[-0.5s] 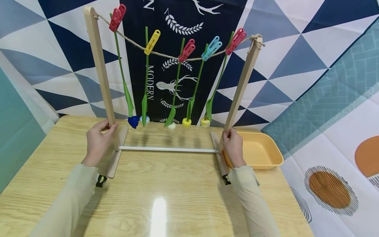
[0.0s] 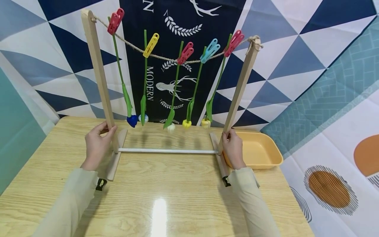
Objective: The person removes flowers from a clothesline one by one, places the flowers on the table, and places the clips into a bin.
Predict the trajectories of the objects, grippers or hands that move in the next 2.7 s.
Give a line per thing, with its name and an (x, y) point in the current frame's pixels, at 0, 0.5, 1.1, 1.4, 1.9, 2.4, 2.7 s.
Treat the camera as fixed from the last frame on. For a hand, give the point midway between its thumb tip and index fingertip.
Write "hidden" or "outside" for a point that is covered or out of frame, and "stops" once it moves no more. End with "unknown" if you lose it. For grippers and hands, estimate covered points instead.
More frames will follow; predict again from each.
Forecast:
left hand: (121, 125) (111, 112) (129, 74) (127, 62) (127, 61) (130, 64) (130, 64)
right hand: (230, 132) (239, 128) (187, 102) (164, 72) (134, 18) (119, 5) (116, 11)

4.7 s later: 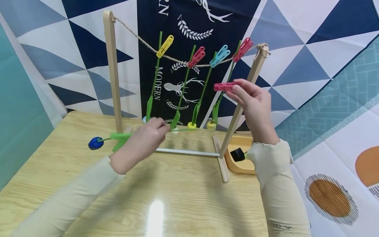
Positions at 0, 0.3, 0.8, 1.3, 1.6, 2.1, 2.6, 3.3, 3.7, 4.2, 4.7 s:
dark blue tulip: (126, 136) (132, 152) (142, 162) (149, 164) (149, 166) (150, 167) (150, 167) (150, 168) (151, 168) (153, 160) (156, 164)
red clothespin: (225, 87) (240, 112) (247, 138) (239, 148) (235, 150) (235, 152) (235, 153) (234, 153) (233, 153) (233, 153) hidden
left hand: (173, 130) (172, 148) (173, 161) (178, 167) (179, 169) (179, 170) (179, 171) (179, 172) (180, 172) (178, 168) (166, 149)
right hand: (238, 83) (253, 109) (257, 138) (249, 147) (245, 149) (241, 151) (241, 155) (241, 155) (243, 145) (236, 141) (232, 140)

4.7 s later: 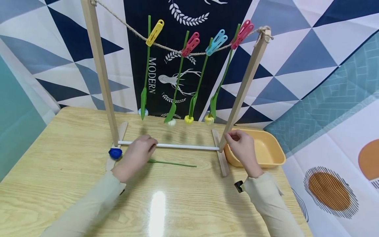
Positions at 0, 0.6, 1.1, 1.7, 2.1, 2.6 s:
left hand: (162, 145) (143, 105) (146, 75) (152, 63) stops
right hand: (232, 135) (200, 109) (175, 58) (167, 21) (163, 21) (163, 23)

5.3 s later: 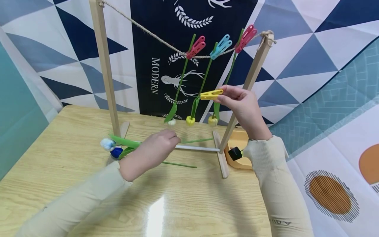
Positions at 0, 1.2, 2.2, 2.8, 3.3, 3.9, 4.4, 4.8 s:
light blue tulip: (155, 145) (144, 170) (145, 168) (146, 166) (145, 165) (143, 169) (146, 182) (146, 182)
yellow clothespin: (211, 95) (242, 142) (236, 151) (235, 154) stops
left hand: (182, 142) (173, 173) (174, 175) (175, 174) (172, 173) (169, 175) (168, 173) (165, 157)
right hand: (224, 93) (252, 141) (242, 151) (242, 156) (242, 157) (243, 150) (239, 145) (231, 141)

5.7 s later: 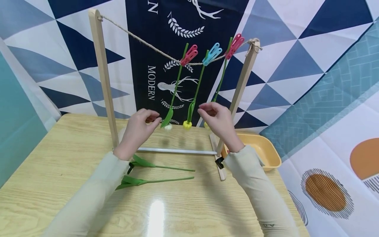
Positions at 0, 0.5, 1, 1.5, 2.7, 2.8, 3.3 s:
left hand: (166, 118) (169, 101) (174, 89) (178, 84) (184, 87) (184, 87) (181, 85)
right hand: (205, 110) (200, 81) (201, 57) (198, 50) (196, 53) stops

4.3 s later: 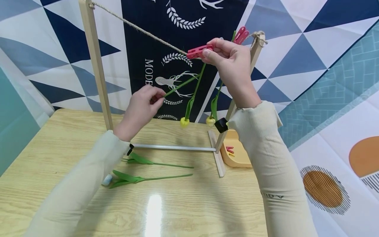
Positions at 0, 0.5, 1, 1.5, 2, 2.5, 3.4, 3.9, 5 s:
white tulip: (159, 99) (151, 132) (141, 163) (142, 181) (144, 188) (143, 188) stops
red clothespin: (200, 51) (206, 71) (216, 102) (237, 132) (235, 140) (230, 141) stops
left hand: (170, 97) (176, 127) (170, 160) (168, 179) (169, 187) (166, 188) (168, 188) (168, 189) (167, 191)
right hand: (210, 47) (218, 68) (226, 102) (245, 132) (243, 139) (239, 140) (236, 143) (234, 144) (241, 134)

